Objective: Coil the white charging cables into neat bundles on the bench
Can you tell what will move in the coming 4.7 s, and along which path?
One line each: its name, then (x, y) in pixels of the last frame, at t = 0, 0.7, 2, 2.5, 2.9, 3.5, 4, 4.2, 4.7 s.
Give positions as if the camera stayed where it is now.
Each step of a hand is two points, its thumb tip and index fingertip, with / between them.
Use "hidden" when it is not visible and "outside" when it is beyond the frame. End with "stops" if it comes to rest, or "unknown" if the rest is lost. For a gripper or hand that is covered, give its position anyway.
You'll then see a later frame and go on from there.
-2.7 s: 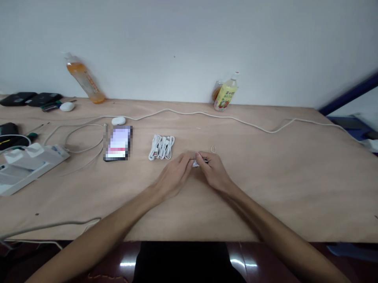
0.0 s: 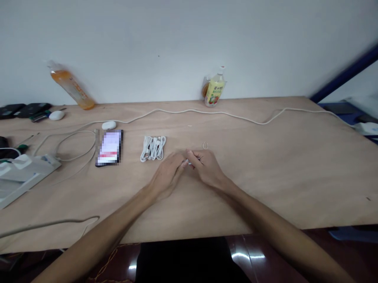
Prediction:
right hand: (185, 149)/(196, 166) (184, 154)/(192, 169) (185, 151)/(196, 167) (184, 150)/(197, 165) (184, 150)/(197, 167) (185, 152)/(191, 166) (181, 155)/(188, 168) (182, 156)/(185, 167) (183, 153)/(189, 167)

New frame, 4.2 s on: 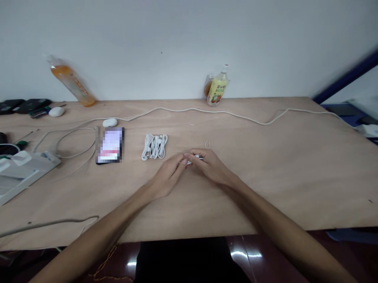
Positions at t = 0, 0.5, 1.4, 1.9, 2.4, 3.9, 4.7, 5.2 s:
coiled white charging cable: (190, 161) (190, 161) (190, 162) (189, 157) (180, 145) (181, 146) (184, 149) (186, 150)
white twist tie: (207, 145) (207, 145) (207, 145) (208, 144) (208, 143) (181, 154) (181, 153) (182, 149)
left hand: (187, 160)/(189, 168) (190, 165)/(188, 166) (190, 164)/(190, 172) (186, 159)/(184, 168) (180, 145)/(176, 160) (181, 145)/(178, 161) (184, 147)/(178, 163) (186, 151)/(179, 165)
right hand: (184, 155)/(187, 166) (186, 152)/(191, 166) (185, 154)/(192, 169) (196, 140)/(199, 153) (207, 145)/(207, 147) (181, 157)/(179, 162) (183, 155)/(182, 159) (181, 155)/(187, 156)

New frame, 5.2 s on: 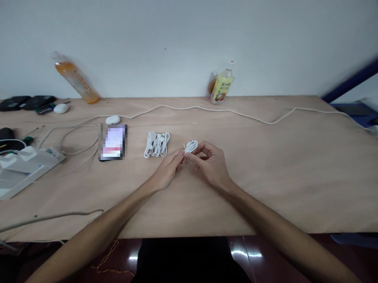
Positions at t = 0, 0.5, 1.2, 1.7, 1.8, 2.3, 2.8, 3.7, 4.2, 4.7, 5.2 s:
left hand: (189, 150)/(182, 163) (188, 154)/(180, 167) (187, 158)/(190, 152) (188, 146)/(186, 152) (187, 146)/(186, 153) (189, 149)/(190, 149) (187, 152)/(189, 147) (188, 156)/(189, 155) (188, 156)/(191, 155) (189, 157)/(191, 155) (187, 152)/(188, 153)
right hand: (183, 153)/(190, 154) (184, 156)/(187, 153) (184, 153)/(190, 153) (192, 145)/(187, 153) (189, 147)/(186, 158) (185, 150)/(185, 160) (186, 152)/(186, 157) (185, 152)/(189, 158) (185, 156)/(189, 159) (186, 154)/(191, 159) (193, 150)/(193, 157)

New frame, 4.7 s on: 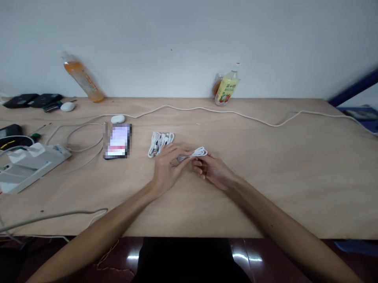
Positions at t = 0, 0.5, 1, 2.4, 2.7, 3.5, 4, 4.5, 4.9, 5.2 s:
left hand: (193, 157)/(196, 155) (192, 151)/(192, 152) (196, 154)/(192, 146) stops
right hand: (191, 154)/(195, 159) (198, 149)/(197, 157) (194, 153)/(195, 160) (194, 151)/(195, 153) (193, 149)/(198, 157) (193, 149)/(198, 155) (196, 150)/(191, 152) (197, 150)/(194, 155) stops

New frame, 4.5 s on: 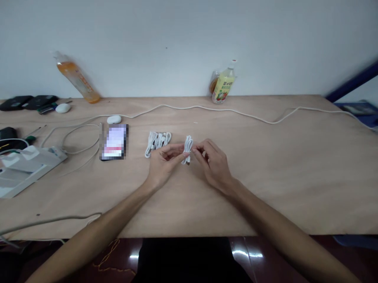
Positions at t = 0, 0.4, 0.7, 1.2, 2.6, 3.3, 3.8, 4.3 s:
coiled white charging cable: (188, 149) (188, 150) (188, 150) (189, 152) (188, 149) (188, 149) (188, 151) (187, 157)
right hand: (194, 149)/(191, 155) (192, 149)/(191, 155) (192, 150)/(190, 154) (190, 151)/(192, 158) (190, 148)/(192, 145) (192, 149)/(190, 153) (194, 146)/(192, 151) (192, 143)/(193, 151)

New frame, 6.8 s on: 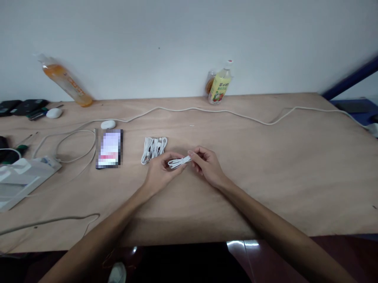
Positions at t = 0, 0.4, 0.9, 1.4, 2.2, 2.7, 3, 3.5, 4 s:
left hand: (186, 164)/(183, 160) (185, 163)/(185, 158) (186, 164)/(184, 158) (186, 163)/(183, 157) (187, 163)/(180, 153) (181, 156)/(176, 147) (179, 154)/(178, 149) (181, 157)/(182, 151) (185, 162)/(183, 150)
right hand: (186, 151)/(192, 161) (186, 152)/(192, 162) (185, 154)/(191, 163) (186, 153)/(192, 163) (187, 154)/(191, 158) (183, 159)/(186, 156) (180, 165)/(182, 164) (178, 168)/(180, 171) (180, 166)/(179, 170)

